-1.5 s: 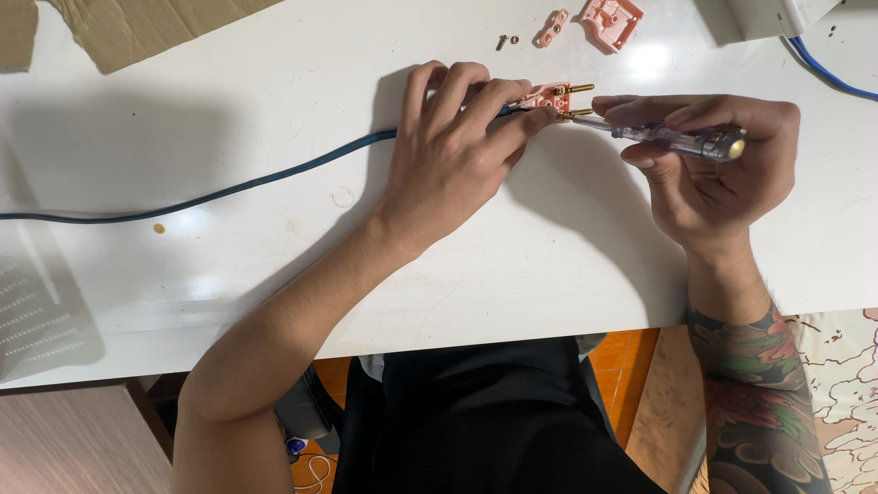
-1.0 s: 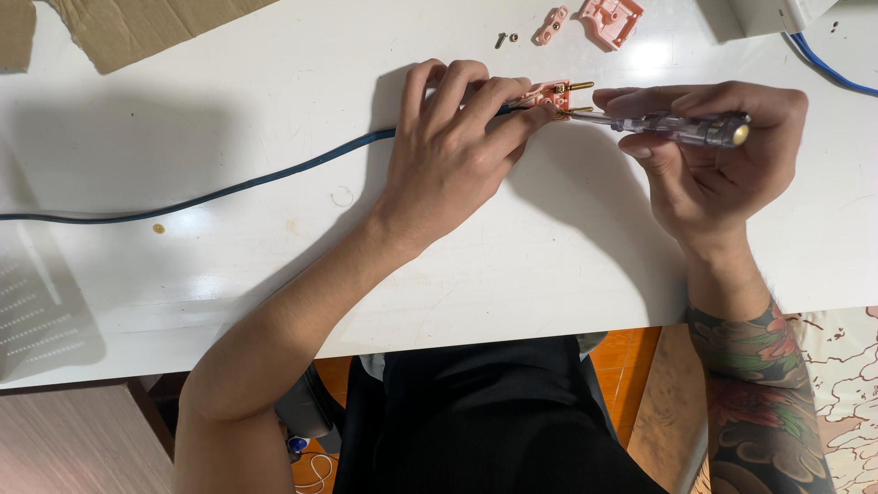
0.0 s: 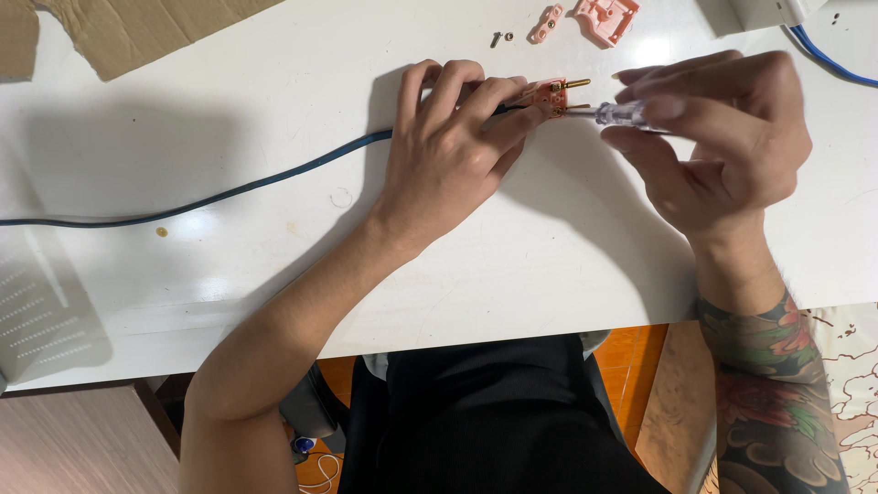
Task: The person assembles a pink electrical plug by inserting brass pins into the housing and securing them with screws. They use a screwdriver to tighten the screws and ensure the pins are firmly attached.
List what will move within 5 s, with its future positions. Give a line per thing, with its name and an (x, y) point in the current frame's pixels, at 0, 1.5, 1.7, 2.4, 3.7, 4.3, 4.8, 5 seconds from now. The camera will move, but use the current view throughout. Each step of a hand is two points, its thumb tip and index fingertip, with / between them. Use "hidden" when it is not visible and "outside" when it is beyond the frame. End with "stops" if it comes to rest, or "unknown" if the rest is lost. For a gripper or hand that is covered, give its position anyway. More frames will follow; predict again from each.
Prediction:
clear-handled tester screwdriver: (634, 115) (646, 133) (667, 138) (663, 138) (655, 141) (645, 145) (671, 140) (657, 147)
left hand: (515, 108)/(542, 104) (528, 114)/(526, 115) (527, 125)/(530, 116) (530, 118)/(530, 117) (533, 123)/(530, 114) (533, 125)/(532, 113) (526, 124)/(531, 112) (526, 122)/(533, 112)
right hand: (619, 115)/(668, 102) (659, 125)/(650, 100) (679, 152)/(656, 81) (671, 145)/(656, 92) (634, 126)/(649, 93) (627, 123)/(629, 106) (649, 133)/(659, 81) (607, 134)/(635, 87)

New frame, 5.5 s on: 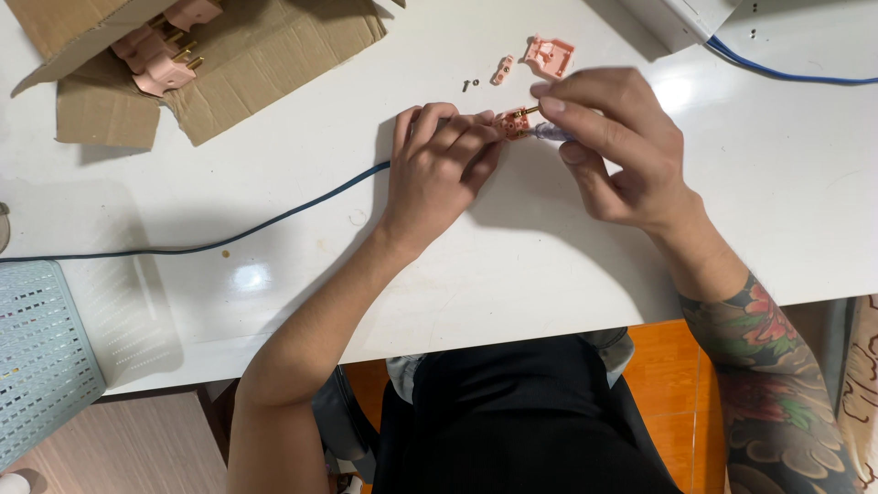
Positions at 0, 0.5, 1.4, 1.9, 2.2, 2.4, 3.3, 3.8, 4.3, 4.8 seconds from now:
clear-handled tester screwdriver: (554, 132) (617, 95) (578, 39) (571, 47) (571, 47) (571, 47) (571, 47) (653, 41) (553, 120) (561, 126)
pink plug body with brass pins and blue cord: (513, 123) (515, 130) (511, 125) (503, 125) (503, 122) (503, 122) (505, 137) (509, 139) (511, 145) (508, 136)
small pink retaining plate: (501, 70) (501, 70) (501, 70) (515, 90) (514, 120) (513, 120) (514, 138) (516, 138) hidden hidden
left hand: (500, 143)/(496, 134) (493, 140)/(498, 126) (499, 144)/(482, 127) (487, 131)/(478, 127) (487, 130)/(472, 133) (486, 129)/(473, 132) (523, 147)/(512, 125) (528, 151)/(506, 142) (523, 147)/(501, 134) (487, 121)/(485, 133)
right hand: (563, 141)/(548, 106) (616, 102)/(634, 85) (511, 80)/(534, 51) (514, 93)/(523, 66) (514, 125)/(521, 101) (510, 128)/(510, 113) (596, 118)/(618, 68) (691, 54)/(714, 43) (648, 121)/(672, 99) (666, 136)/(696, 113)

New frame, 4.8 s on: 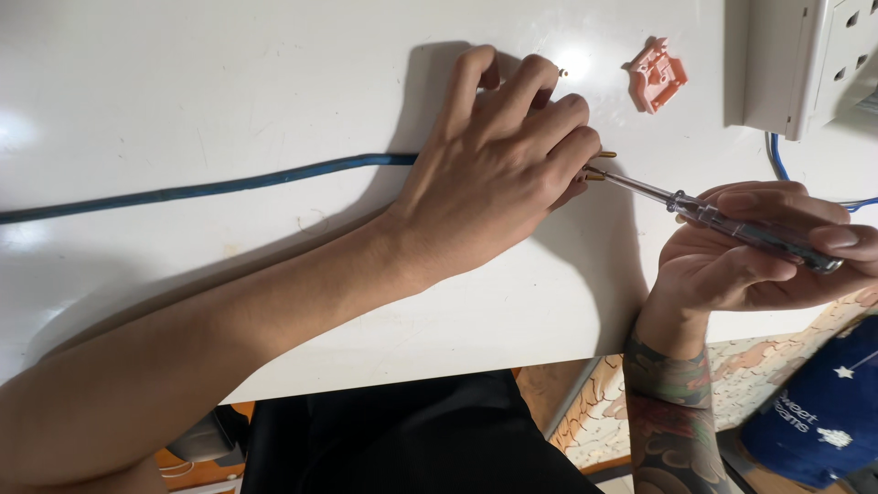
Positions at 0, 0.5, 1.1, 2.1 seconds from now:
clear-handled tester screwdriver: (713, 218) (704, 203) (682, 209) (704, 221)
left hand: (557, 128)/(553, 148) (562, 126)/(555, 140) (574, 128)/(553, 143) (591, 159)/(560, 149)
right hand: (791, 257)/(824, 237) (789, 240)/(826, 226) (740, 218)/(760, 235) (777, 190)/(771, 192)

